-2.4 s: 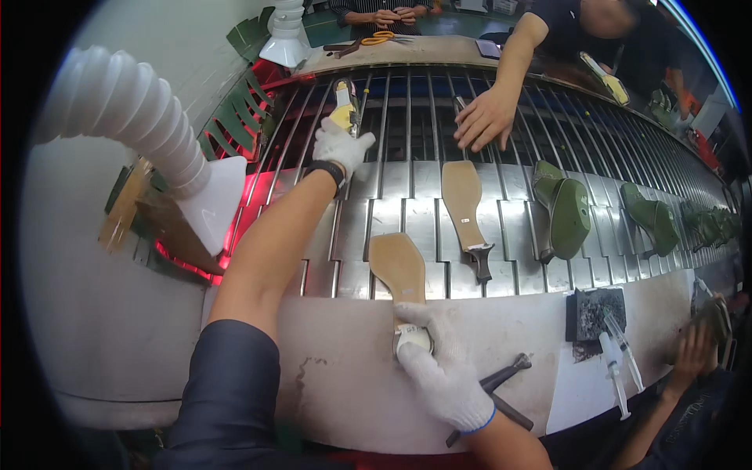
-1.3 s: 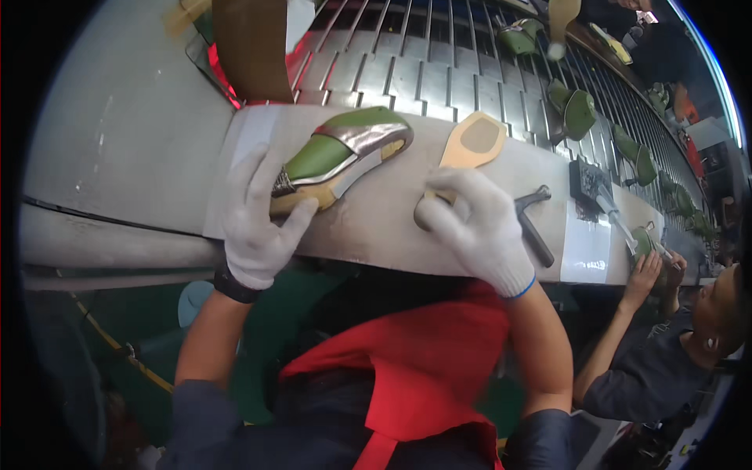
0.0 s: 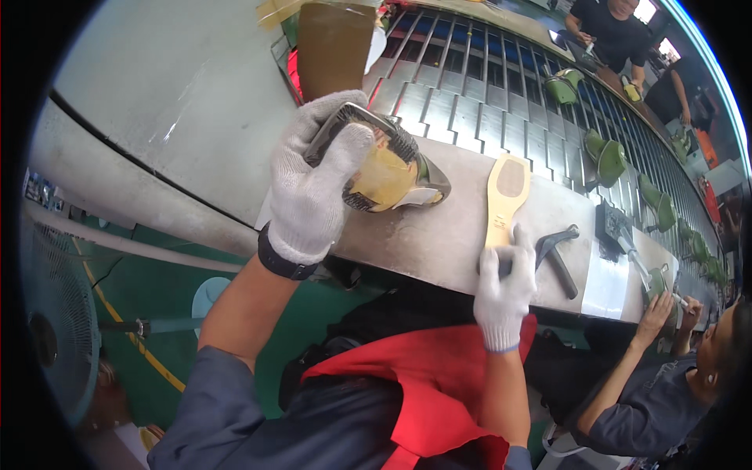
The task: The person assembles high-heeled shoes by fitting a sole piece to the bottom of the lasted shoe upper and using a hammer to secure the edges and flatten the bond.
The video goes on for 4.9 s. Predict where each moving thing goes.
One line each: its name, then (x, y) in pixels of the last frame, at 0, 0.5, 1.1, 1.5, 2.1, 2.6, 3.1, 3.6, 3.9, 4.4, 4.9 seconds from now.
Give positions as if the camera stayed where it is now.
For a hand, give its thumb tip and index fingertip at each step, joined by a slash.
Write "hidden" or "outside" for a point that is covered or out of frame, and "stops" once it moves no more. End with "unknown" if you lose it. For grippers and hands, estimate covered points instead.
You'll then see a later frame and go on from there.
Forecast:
green and silver shoe upper on a last: (385, 167) (453, 191) (537, 230) (535, 243) (548, 249) (520, 260) (523, 265) (514, 274) (467, 282) (451, 267) (465, 278)
tan sole with silver high heel: (504, 211) (495, 330) (508, 301) (520, 303) (521, 316) (558, 289) (569, 278) (496, 337) (452, 348) (411, 310) (424, 312)
left hand: (364, 130)/(354, 96) (464, 111)/(475, 86) (560, 258)/(572, 199) (534, 326)/(578, 224) (562, 253)/(586, 236) (558, 131)/(605, 183) (589, 207)/(602, 168) (495, 296)/(514, 255) (473, 297)/(449, 261) (432, 239)/(417, 198) (434, 241)/(444, 232)
right hand: (496, 257)/(504, 255) (484, 341)/(471, 329) (494, 324)/(473, 306) (491, 330)/(474, 318) (502, 338)/(483, 304) (561, 294)/(535, 258) (580, 273)/(557, 247) (495, 345)/(476, 338) (432, 360)/(442, 358) (419, 333)/(433, 334) (422, 333)/(442, 348)

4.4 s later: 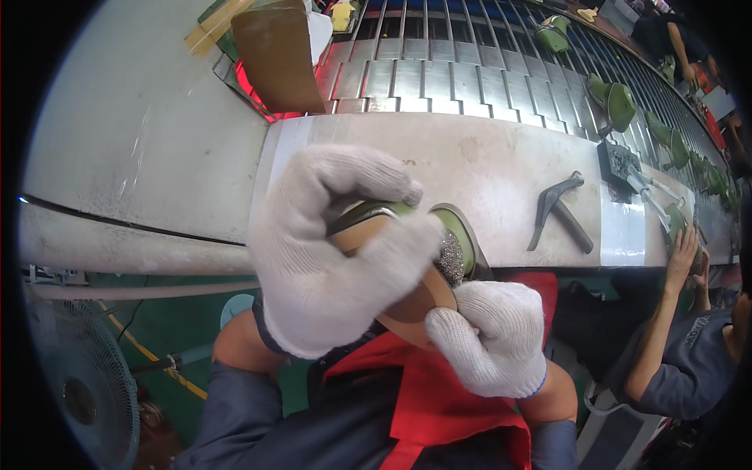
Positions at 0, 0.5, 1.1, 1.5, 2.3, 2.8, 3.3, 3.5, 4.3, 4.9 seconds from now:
green and silver shoe upper on a last: (441, 241) (458, 251) (531, 257) (421, 215) (406, 214) (398, 220) (389, 229) (384, 226) (425, 240) (426, 228)
tan sole with silver high heel: (405, 294) (419, 294) (526, 299) (454, 216) (430, 242) (419, 243) (414, 239) (406, 228) (460, 240) (466, 229)
left hand: (408, 217)/(383, 177) (408, 218)/(417, 206) (465, 150)/(502, 161) (406, 116)/(429, 119) (419, 112)/(467, 157) (415, 111)/(466, 162) (433, 133)/(458, 158) (404, 117)/(432, 136) (481, 139)/(488, 150) (489, 130)/(503, 143)
right hand: (424, 315)/(441, 314) (427, 314)/(451, 327) (618, 289)/(604, 244) (472, 292)/(465, 269) (449, 229)/(449, 189) (436, 220)/(433, 177) (435, 201)/(425, 162) (450, 175)/(454, 165) (460, 174)/(481, 188) (472, 201)/(480, 196)

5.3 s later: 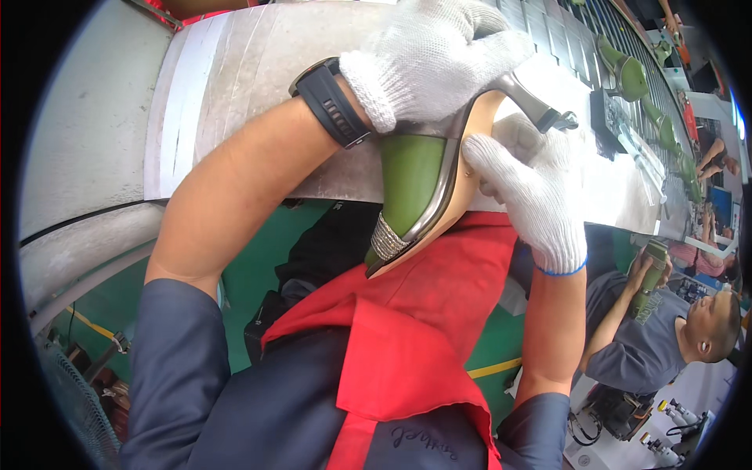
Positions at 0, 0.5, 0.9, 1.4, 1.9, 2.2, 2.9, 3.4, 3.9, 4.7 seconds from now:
green and silver shoe upper on a last: (414, 159) (418, 158) (418, 152) (402, 123) (403, 128) (404, 135) (405, 139) (447, 114) (456, 113) (477, 122)
tan sole with silver high heel: (464, 170) (469, 175) (468, 152) (417, 157) (410, 171) (402, 182) (401, 212) (451, 157) (474, 146) (496, 134)
cobbler's hammer: (564, 122) (564, 122) (564, 122) (564, 122) (564, 122) (564, 122) (564, 122) (544, 138) (534, 194) (603, 128)
left hand: (526, 47)/(529, 64) (529, 50)/(535, 62) (494, 60)/(468, 29) (377, 193)/(384, 99) (387, 206)/(388, 121) (388, 208)/(387, 134) (404, 210)/(412, 158) (429, 175)/(419, 119) (435, 150)/(457, 58) (466, 153)/(515, 70)
right hand: (464, 139)/(470, 143) (464, 120)/(475, 106) (479, 86)/(480, 76) (427, 166)/(438, 84) (422, 191)/(432, 101) (421, 195)/(430, 114) (435, 198)/(441, 141) (561, 140)/(578, 116) (516, 178)/(526, 140) (566, 134)/(548, 111)

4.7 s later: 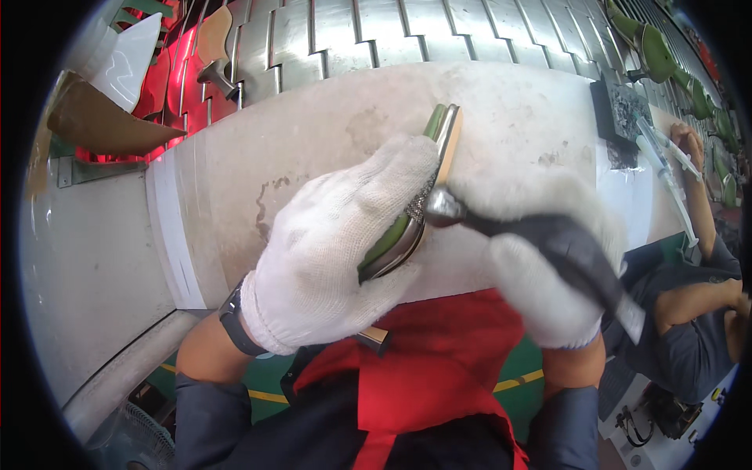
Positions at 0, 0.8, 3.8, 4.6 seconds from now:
green and silver shoe upper on a last: (390, 235) (389, 240) (402, 401) (312, 266)
tan sole with silver high heel: (417, 241) (412, 248) (491, 404) (362, 269)
cobbler's hammer: (546, 241) (543, 176) hidden (453, 385)
left hand: (399, 257)/(424, 144) (394, 258)/(407, 138) (488, 379)/(620, 433) (370, 312)/(339, 310)
right hand: (490, 250)/(476, 199) (504, 161)/(476, 128) outside (426, 354)/(419, 327)

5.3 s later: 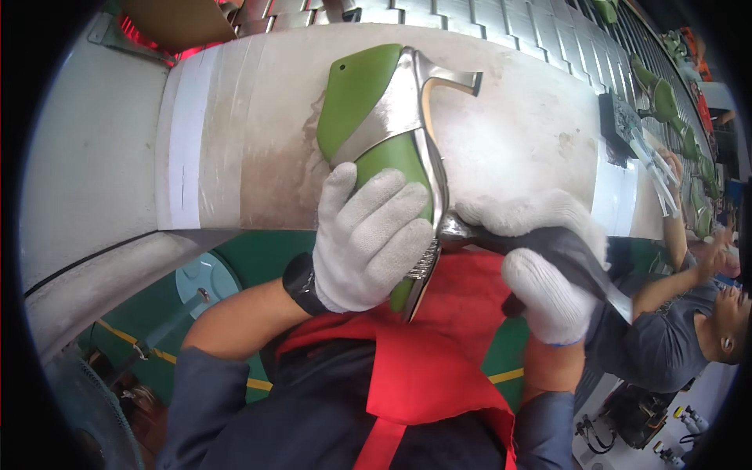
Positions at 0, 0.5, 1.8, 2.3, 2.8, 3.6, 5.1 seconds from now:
green and silver shoe upper on a last: (385, 150) (387, 150) (393, 167) (396, 162) (389, 157) (383, 147) (403, 142)
tan sole with silver high heel: (437, 159) (444, 157) (447, 159) (447, 149) (440, 161) (434, 154) (454, 151)
cobbler's hammer: (543, 249) (504, 362) (523, 151) (523, 137) (507, 103) (514, 94) (536, 180)
left hand: (420, 234)/(425, 220) (423, 243)/(436, 222) (432, 255)/(439, 252) (434, 251)/(441, 253) (426, 254)/(434, 249) (422, 226)/(426, 223) (438, 229)/(450, 204)
right hand: (515, 254)/(507, 212) (440, 352)/(446, 328) (484, 161)/(465, 146) (488, 140)/(474, 124) (483, 91)/(456, 81) (480, 127)/(459, 95) (542, 178)/(544, 142)

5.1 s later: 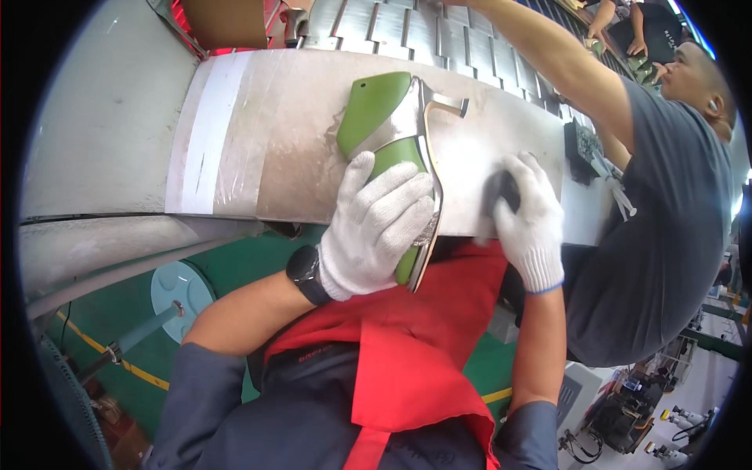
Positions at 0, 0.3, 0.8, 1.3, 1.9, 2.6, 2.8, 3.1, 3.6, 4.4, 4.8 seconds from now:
green and silver shoe upper on a last: (392, 150) (392, 153) (385, 182) (391, 174) (380, 187) (382, 186) (379, 186) (379, 186) (349, 126) (336, 142) (305, 142)
tan sole with silver high heel: (434, 159) (432, 173) (427, 203) (433, 183) (427, 199) (427, 196) (424, 196) (423, 194) (335, 96) (377, 130) (289, 126)
white glue syringe with green tip: (617, 194) (617, 194) (612, 179) (518, 244) (455, 232) (457, 244) (456, 251) (460, 259) (612, 174) (597, 166) (601, 169)
left hand: (418, 227)/(430, 199) (416, 263)/(414, 204) (419, 286)/(412, 249) (412, 263)/(420, 246) (422, 280)/(410, 262) (403, 273)/(409, 264) (398, 272)/(407, 266) (396, 270)/(407, 264) (369, 148)/(338, 54) (305, 48)/(337, 63) (269, 62)/(272, 54)
right hand: (508, 190)/(509, 159) (533, 193)/(548, 171) (585, 171)/(596, 159) (469, 378)/(497, 231) (447, 373)/(443, 219) (447, 382)/(443, 241) (448, 393)/(442, 248) (461, 401)/(447, 254) (641, 191)/(607, 155) (627, 169)/(594, 147) (570, 195)/(582, 182)

